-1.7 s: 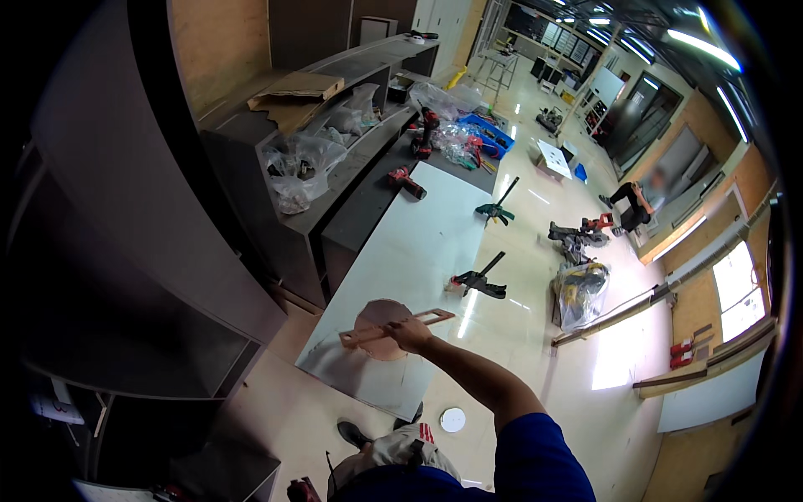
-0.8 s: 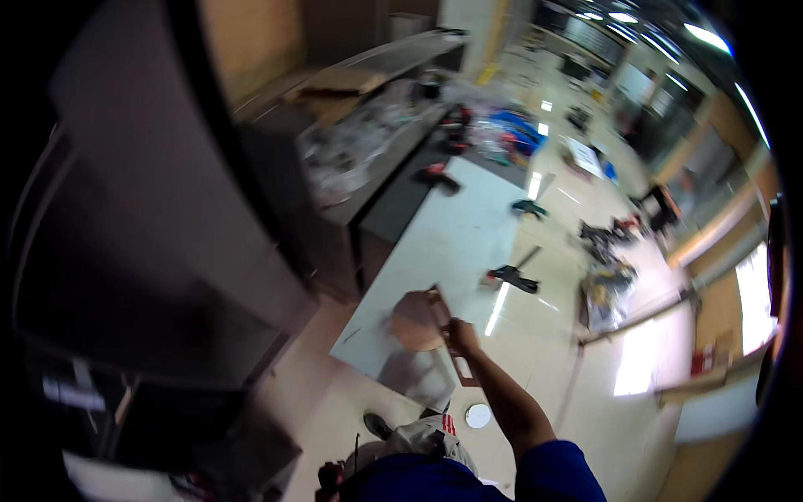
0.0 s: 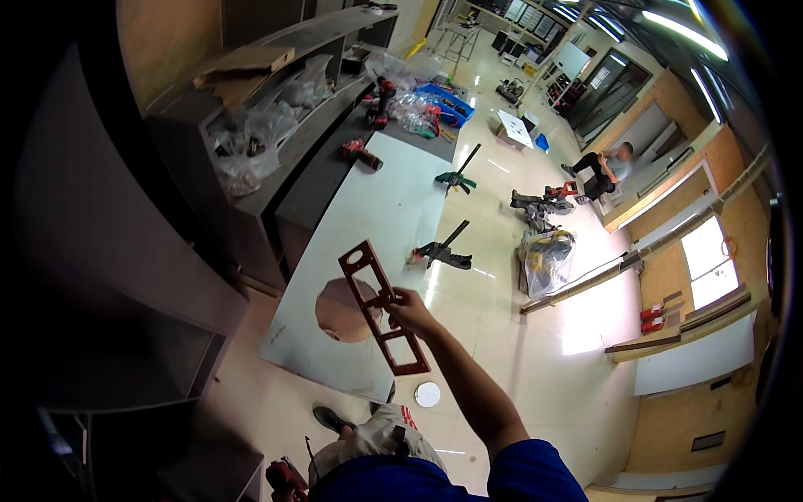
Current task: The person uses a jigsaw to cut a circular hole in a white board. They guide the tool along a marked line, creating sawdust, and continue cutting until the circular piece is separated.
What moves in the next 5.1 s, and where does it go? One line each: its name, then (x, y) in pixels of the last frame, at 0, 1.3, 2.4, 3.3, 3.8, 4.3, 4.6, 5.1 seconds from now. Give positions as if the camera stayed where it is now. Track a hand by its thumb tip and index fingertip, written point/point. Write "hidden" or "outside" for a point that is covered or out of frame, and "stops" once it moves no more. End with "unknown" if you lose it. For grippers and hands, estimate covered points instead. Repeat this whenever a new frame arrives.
orange-brown template with cutouts: (383, 309) (356, 387) (386, 202) (392, 192) stops
red and black cordless jigsaw: (286, 481) (358, 489) (308, 476) (305, 406) (271, 408) (329, 372) (333, 341) (346, 336)
left hand: (297, 475)/(297, 479) (370, 493)/(371, 498) (318, 473)/(317, 476) (301, 452)/(287, 440) (269, 444)/(250, 428) (310, 397)/(308, 383) (309, 361)/(307, 350) (325, 345)/(328, 333)
right hand: (385, 304)/(377, 297) (378, 386)/(369, 384) (385, 211)/(374, 207) (336, 438)/(329, 413) (392, 430)/(391, 420) (392, 404)/(390, 399) (380, 412)/(382, 409) (366, 400)/(368, 398)

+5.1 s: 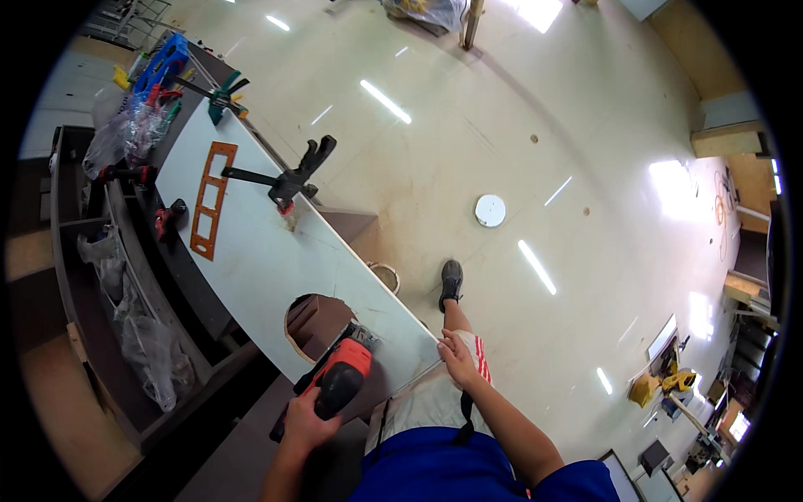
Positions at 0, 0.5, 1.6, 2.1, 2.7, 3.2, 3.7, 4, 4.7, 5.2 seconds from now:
red and black cordless jigsaw: (341, 374) (339, 371) (337, 368) (338, 366) (340, 365) (344, 363) (349, 359) (349, 360) (349, 358) (358, 351)
left hand: (339, 411)/(328, 398) (330, 411)/(328, 392) (326, 409)/(323, 380) (325, 408)/(323, 379) (328, 406)/(326, 379) (336, 403)/(333, 389) (344, 398)/(339, 391) (347, 398)/(344, 392) (348, 398)/(350, 401) (361, 391)/(360, 386)
right hand: (437, 346)/(439, 332) (429, 354)/(426, 344) (441, 346)/(432, 341) (441, 345)/(435, 337) (442, 345)/(437, 336) (442, 345)/(437, 335) (442, 346)/(438, 335) (442, 347)/(437, 338) (439, 349)/(434, 340) (438, 354)/(436, 346)

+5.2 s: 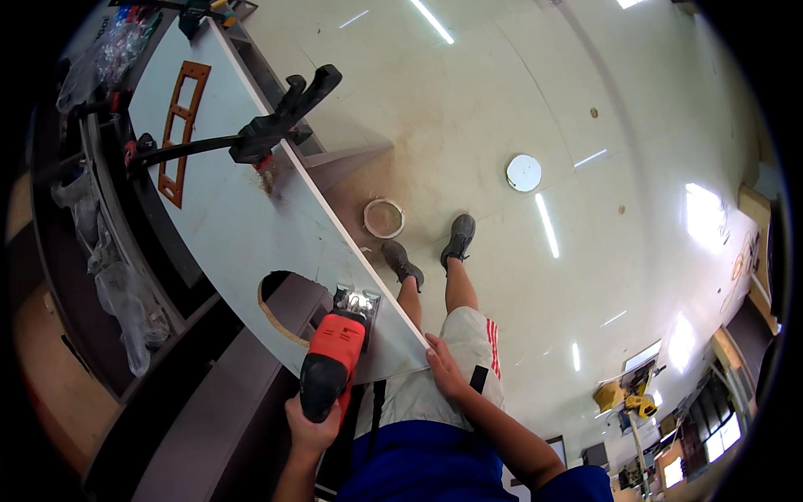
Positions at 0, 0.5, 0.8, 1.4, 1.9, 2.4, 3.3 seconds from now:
red and black cordless jigsaw: (336, 351) (345, 348) (346, 343) stops
left hand: (334, 399)/(333, 394) (346, 398)/(342, 387) (350, 402)/(344, 389) (352, 401)/(347, 390) (354, 397)/(350, 387) (358, 394)/(356, 388) (366, 399)/(362, 399)
right hand: (427, 350)/(427, 334) (419, 358)/(429, 336) (432, 349)/(445, 321) (453, 340)/(459, 314) (443, 345)/(445, 319) (387, 419)/(369, 356) (366, 393)/(371, 333)

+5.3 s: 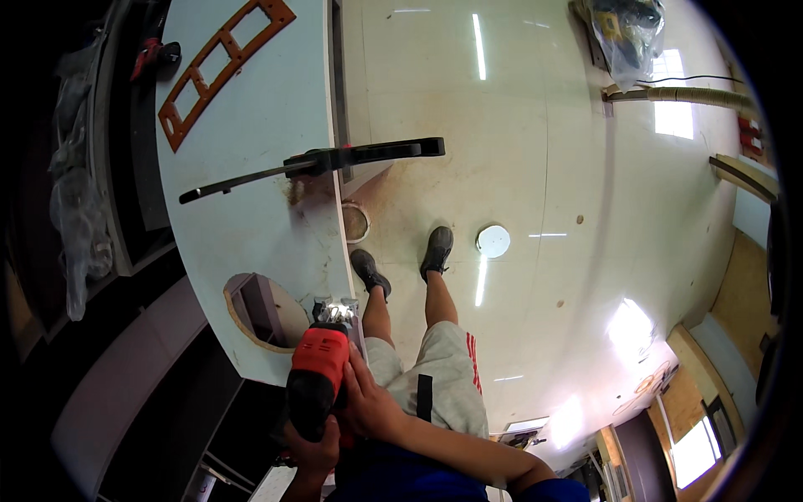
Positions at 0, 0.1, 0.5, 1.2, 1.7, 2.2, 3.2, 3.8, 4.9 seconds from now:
red and black cordless jigsaw: (320, 363) (320, 362) (321, 361) (324, 360) (321, 359) (318, 356) (336, 356) (354, 363) (406, 370)
left hand: (334, 419)/(316, 410) (335, 419)/(318, 411) (336, 418)/(323, 409) (344, 415)/(334, 410) (343, 412)/(334, 408) (341, 412)/(328, 405) (363, 403)/(342, 386) (223, 359)/(206, 349) (237, 345)/(248, 340)
right hand: (332, 408)/(344, 361) (333, 407)/(345, 360) (340, 410)/(346, 358) (357, 408)/(348, 353) (360, 404)/(347, 347) (352, 408)/(344, 346) (374, 420)/(364, 372) (343, 424)/(359, 405) (390, 423)/(400, 422)

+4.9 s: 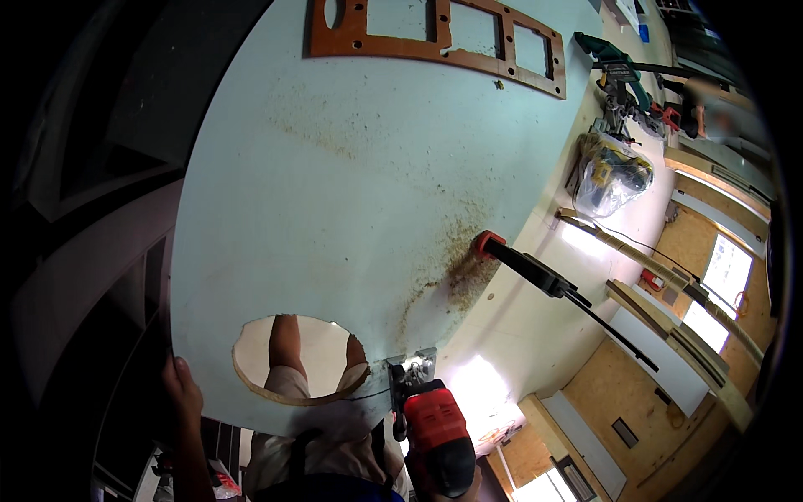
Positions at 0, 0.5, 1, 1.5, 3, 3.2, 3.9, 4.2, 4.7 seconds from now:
red and black cordless jigsaw: (433, 423) (439, 424) (444, 420) (446, 419) (458, 411) (460, 410) (461, 407) stops
right hand: (424, 470)/(428, 467) (429, 472)/(434, 469) (439, 472)/(447, 446) (443, 474)/(448, 445) (449, 470)/(462, 438) (454, 471)/(464, 440) (459, 472)/(466, 437) (461, 465)/(470, 438) (462, 462)/(472, 439)

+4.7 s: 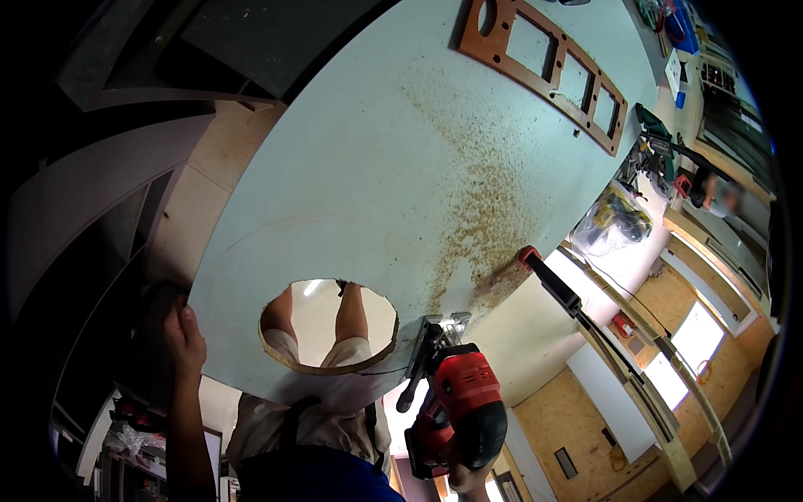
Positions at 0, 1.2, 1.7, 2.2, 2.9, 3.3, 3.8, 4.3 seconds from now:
red and black cordless jigsaw: (463, 393) (467, 389) (470, 387) (471, 386) (475, 382) (476, 382) (479, 377) (481, 374)
right hand: (452, 446)/(463, 426) (459, 448)/(464, 425) (463, 443)/(466, 424) (467, 446)/(469, 427) (471, 444)/(474, 418) (477, 438)/(475, 417) (481, 432)/(477, 427) (482, 433)/(481, 431)

